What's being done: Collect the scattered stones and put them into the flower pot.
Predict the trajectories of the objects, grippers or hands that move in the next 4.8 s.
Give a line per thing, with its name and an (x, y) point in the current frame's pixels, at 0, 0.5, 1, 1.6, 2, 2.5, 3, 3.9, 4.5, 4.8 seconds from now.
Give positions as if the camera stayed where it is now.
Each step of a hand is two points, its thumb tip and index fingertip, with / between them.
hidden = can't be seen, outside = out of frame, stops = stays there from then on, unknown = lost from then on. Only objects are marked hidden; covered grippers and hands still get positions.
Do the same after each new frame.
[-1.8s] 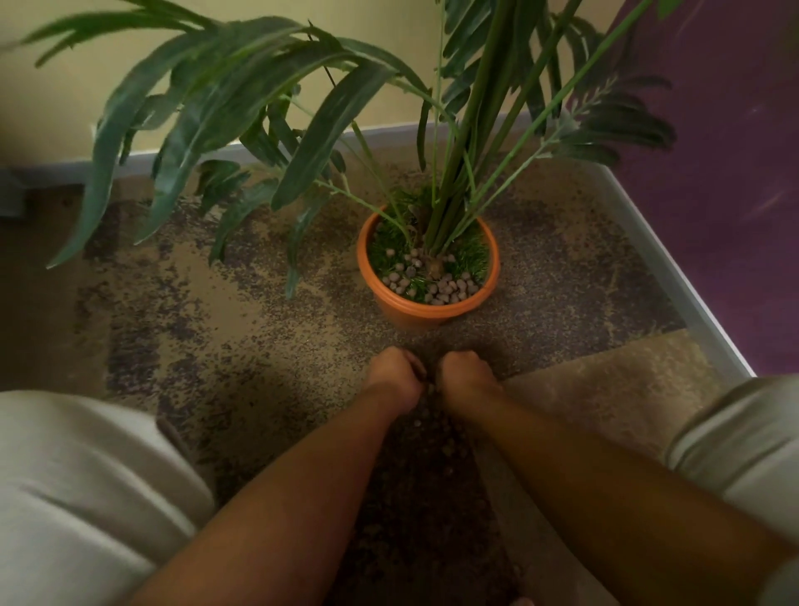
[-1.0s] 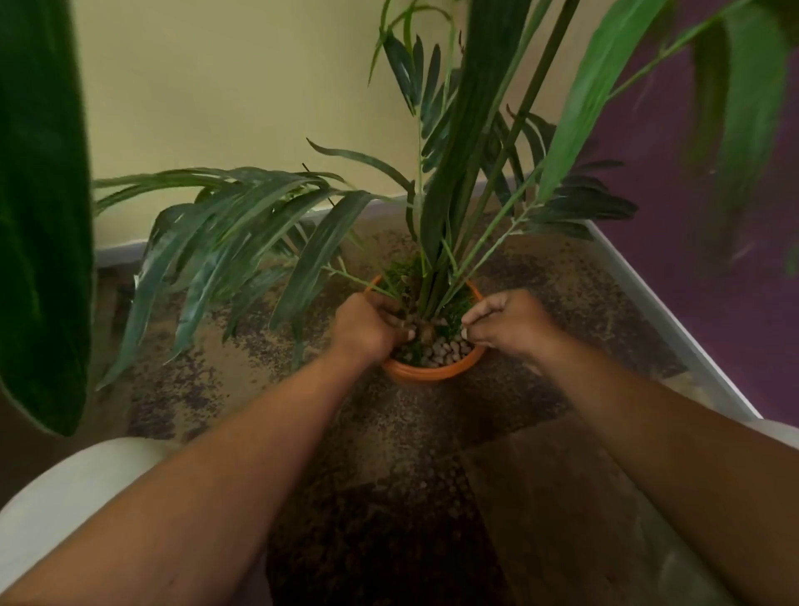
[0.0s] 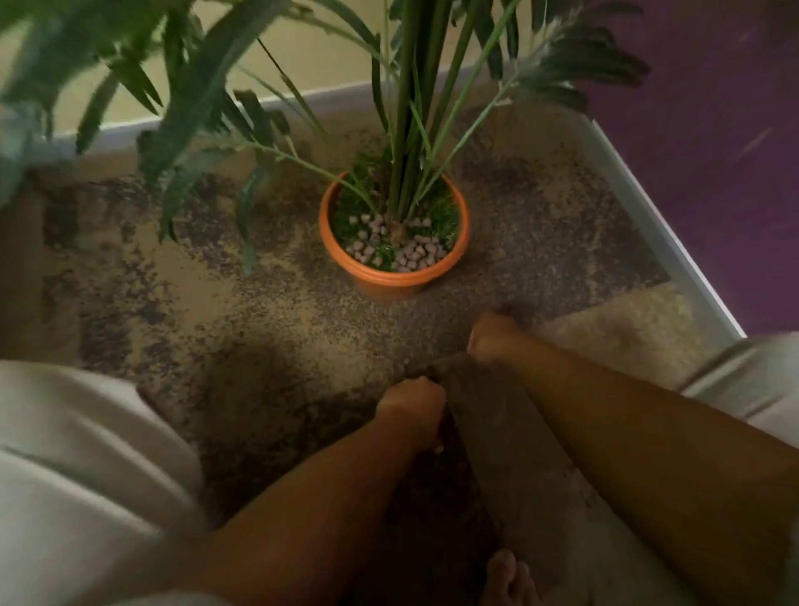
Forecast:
small brown stones: (432, 372) (431, 380) (430, 385) (424, 380) (422, 386) (422, 386) (422, 386) (422, 386) (426, 379) (420, 372)

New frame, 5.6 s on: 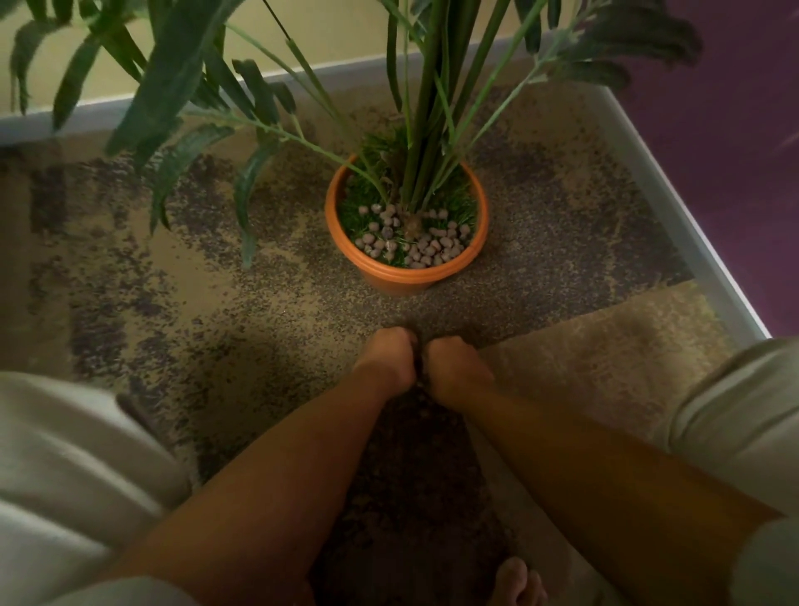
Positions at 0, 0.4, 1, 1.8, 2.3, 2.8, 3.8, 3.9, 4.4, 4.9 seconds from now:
small brown stones: (421, 365) (445, 306) (405, 221) (424, 398) (446, 397) (445, 394) (447, 373) (446, 370) (430, 320) (422, 239)
left hand: (406, 365)/(417, 362) (429, 349)/(436, 344) (373, 228)/(363, 188) (423, 393)/(410, 371) (416, 394)/(431, 378) (422, 389)/(432, 386) (427, 377)/(438, 375) (428, 376)/(439, 375) (415, 329)/(427, 327) (399, 237)/(401, 239)
right hand: (430, 368)/(429, 364) (456, 321)/(452, 316) (437, 223)/(441, 213) (480, 333)/(481, 334) unknown

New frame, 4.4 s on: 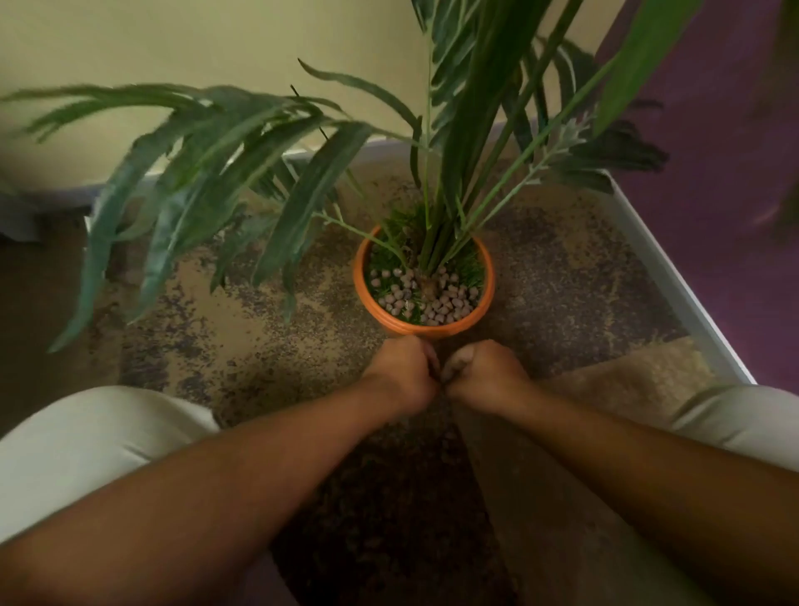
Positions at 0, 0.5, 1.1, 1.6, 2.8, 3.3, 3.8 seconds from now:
small brown stones: (442, 371) (436, 301) stops
left hand: (429, 379)/(440, 377) (418, 300)/(420, 304) (428, 331)/(408, 363) (457, 460)/(441, 442) (407, 307)/(399, 299) (387, 313)/(395, 303) (389, 315)/(396, 320)
right hand: (445, 392)/(442, 385) (451, 299)/(456, 291) (483, 359)/(479, 361) (444, 425)/(442, 421) (469, 293)/(475, 289) (474, 292)/(473, 290) (466, 301)/(456, 306)

